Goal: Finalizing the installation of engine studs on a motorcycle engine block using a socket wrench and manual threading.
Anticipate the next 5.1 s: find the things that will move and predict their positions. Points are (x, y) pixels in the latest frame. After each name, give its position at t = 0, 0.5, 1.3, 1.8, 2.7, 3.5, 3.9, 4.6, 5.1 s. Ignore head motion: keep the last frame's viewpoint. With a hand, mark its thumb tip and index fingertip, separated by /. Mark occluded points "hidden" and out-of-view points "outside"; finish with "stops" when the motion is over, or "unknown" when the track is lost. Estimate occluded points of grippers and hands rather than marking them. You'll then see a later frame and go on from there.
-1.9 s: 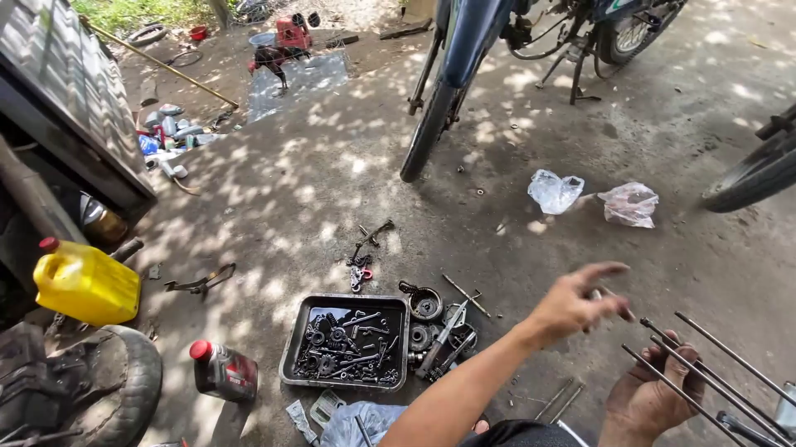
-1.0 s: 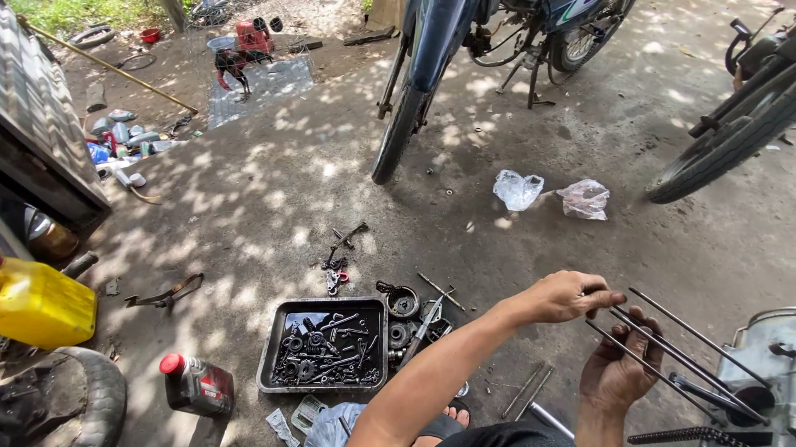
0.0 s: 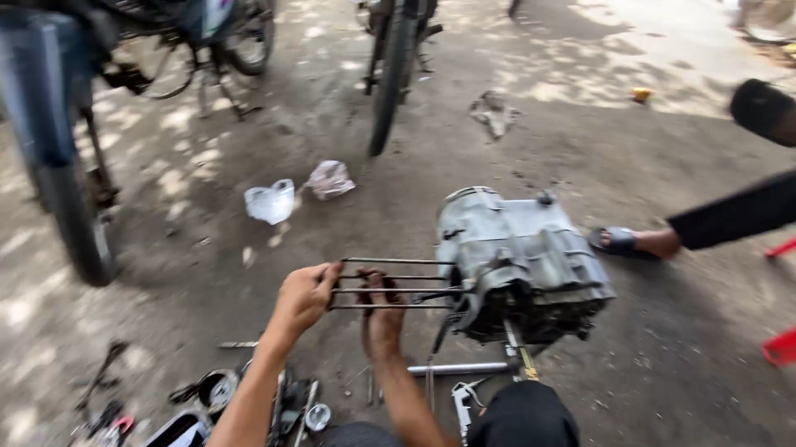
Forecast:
long steel engine stud: (392, 277) (385, 275) (396, 275) (398, 274) (366, 358) stops
long steel engine stud: hidden (435, 384) (435, 384) (435, 384) (435, 384) (437, 377) (334, 328) (334, 271) (386, 270)
steel combination wrench: hidden hidden hidden hidden (314, 392) (264, 385) (285, 347) (250, 279) (300, 270)
left hand: (340, 266)/(338, 280) (340, 261)/(332, 295) (345, 273)/(347, 268) (352, 275)/(352, 270) (361, 393)/(355, 396) (267, 385)/(281, 388) (300, 343)/(301, 343) (280, 262)/(281, 271) (324, 258)/(327, 265)
right hand: (373, 274)/(371, 273) (375, 276)/(378, 266) (379, 271)/(382, 272) (378, 266)/(377, 276) (439, 397)/(444, 398) (436, 398)/(442, 399) (330, 337)/(331, 326) (360, 291)/(360, 273) (412, 275)/(410, 263)

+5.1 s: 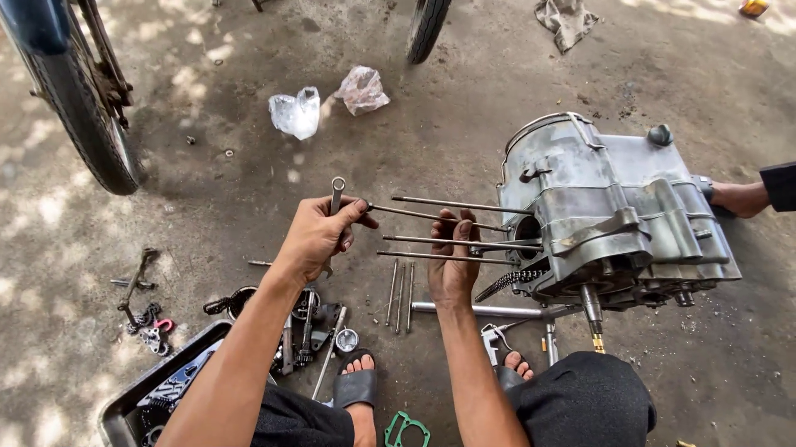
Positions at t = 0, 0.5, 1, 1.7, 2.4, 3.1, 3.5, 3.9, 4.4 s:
steel combination wrench: (335, 209) (338, 208) (341, 210) (349, 205) (349, 205) (350, 204) stops
left hand: (367, 199)/(369, 207) (375, 202)/(374, 215) (382, 216)/(379, 209) (383, 196)/(382, 218) (386, 203)/(382, 219) (387, 209)/(384, 213) (383, 212)/(380, 212) (384, 201)/(379, 221) (383, 205)/(380, 219)
right hand: (466, 224)/(464, 209) (468, 226)/(471, 210) (433, 218)/(427, 212) (431, 209)/(428, 206) (433, 214)/(424, 210) (424, 213)/(418, 213) stops

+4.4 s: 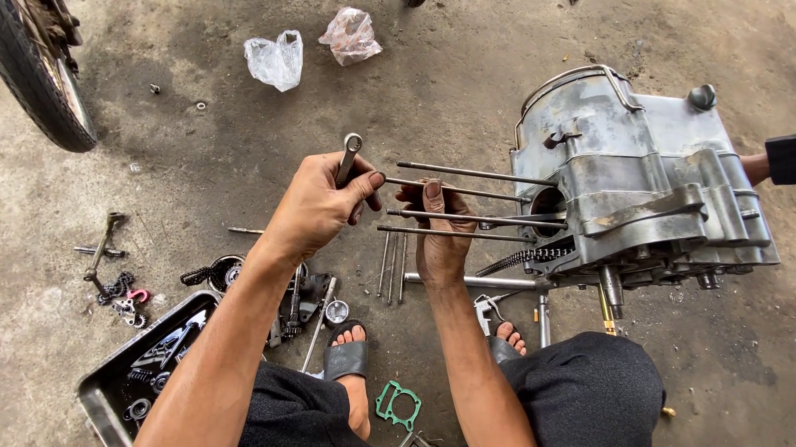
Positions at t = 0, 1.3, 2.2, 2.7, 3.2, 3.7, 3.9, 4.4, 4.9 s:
steel combination wrench: (346, 164) (356, 180) (346, 175) (348, 174) stops
left hand: (384, 173)/(381, 188) (373, 173)/(371, 198) (376, 186)/(343, 207) (374, 187)/(368, 195) (379, 175)/(373, 201) (379, 186)/(375, 192) (381, 171)/(373, 205) (388, 182)/(382, 191) (388, 171)/(381, 191)

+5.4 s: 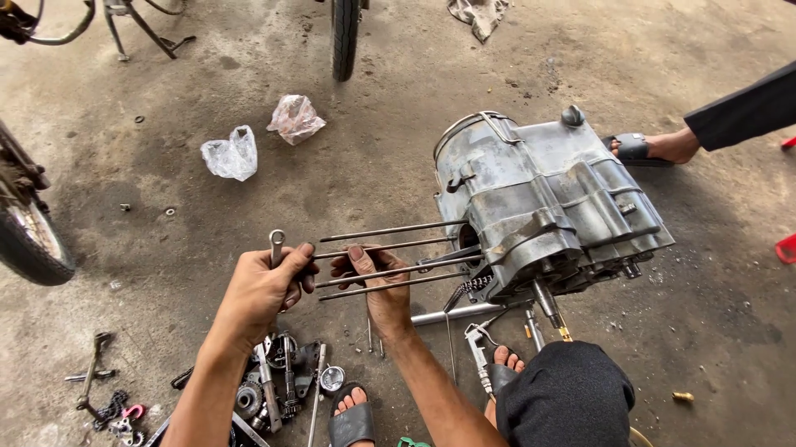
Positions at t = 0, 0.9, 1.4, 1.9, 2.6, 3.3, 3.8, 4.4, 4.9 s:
long steel engine stud: (383, 247) (391, 255) (397, 253) (401, 257) (394, 252) stops
steel combination wrench: (276, 256) (276, 310) (297, 303) (297, 330) (258, 311) (278, 341) (289, 230) (302, 320) (288, 225)
left hand: (312, 242)/(314, 270) (272, 315)/(284, 303) (306, 297)/(313, 292) (305, 330)/(304, 310) (268, 286)/(297, 273) (274, 369)/(294, 359) (259, 166)/(270, 159) (313, 381)/(308, 344) (252, 166)/(267, 151)
right hand: (352, 249)/(344, 252) (325, 259)/(324, 260) (330, 257)/(331, 255) (334, 258)/(340, 256) (339, 257)/(336, 255) (338, 258)/(339, 253) (336, 260)/(336, 252) (329, 270)/(332, 262) (328, 261)/(331, 257)

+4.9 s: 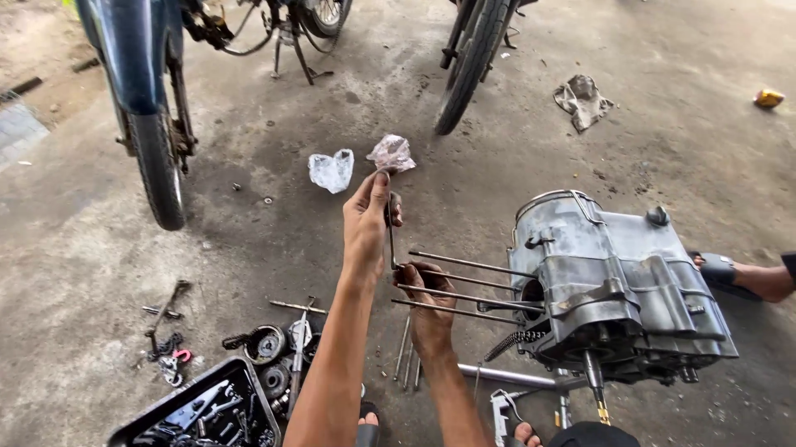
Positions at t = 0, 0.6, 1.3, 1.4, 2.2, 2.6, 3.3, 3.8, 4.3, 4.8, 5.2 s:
steel combination wrench: (391, 226) (388, 236) (391, 231) (392, 228) (383, 298) (391, 228) (385, 229) (391, 232) (392, 284) (378, 309) (391, 230)
left hand: (383, 174)/(395, 167) (377, 208)/(385, 206) (386, 194)/(391, 191) (407, 217)/(411, 207) (366, 347)/(373, 324) (384, 182)/(396, 175) (404, 221)/(396, 205) (386, 199)/(392, 192) (385, 286)/(386, 271) (360, 349)/(367, 327) (376, 184)/(391, 179)
right hand: (406, 268)/(409, 265) (411, 268)/(413, 266) (411, 269)/(414, 267) (413, 271)/(418, 268) stops

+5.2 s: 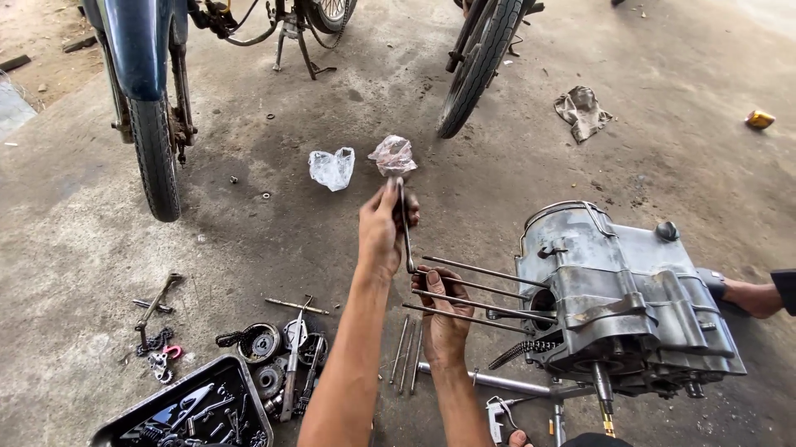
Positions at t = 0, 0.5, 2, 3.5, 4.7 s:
steel combination wrench: (405, 228) (399, 292) (402, 291) (400, 305) (405, 284)
left hand: (394, 181)/(408, 177) (363, 336)/(357, 309) (388, 329)/(395, 310) (408, 322)/(412, 309) (395, 296)/(404, 282)

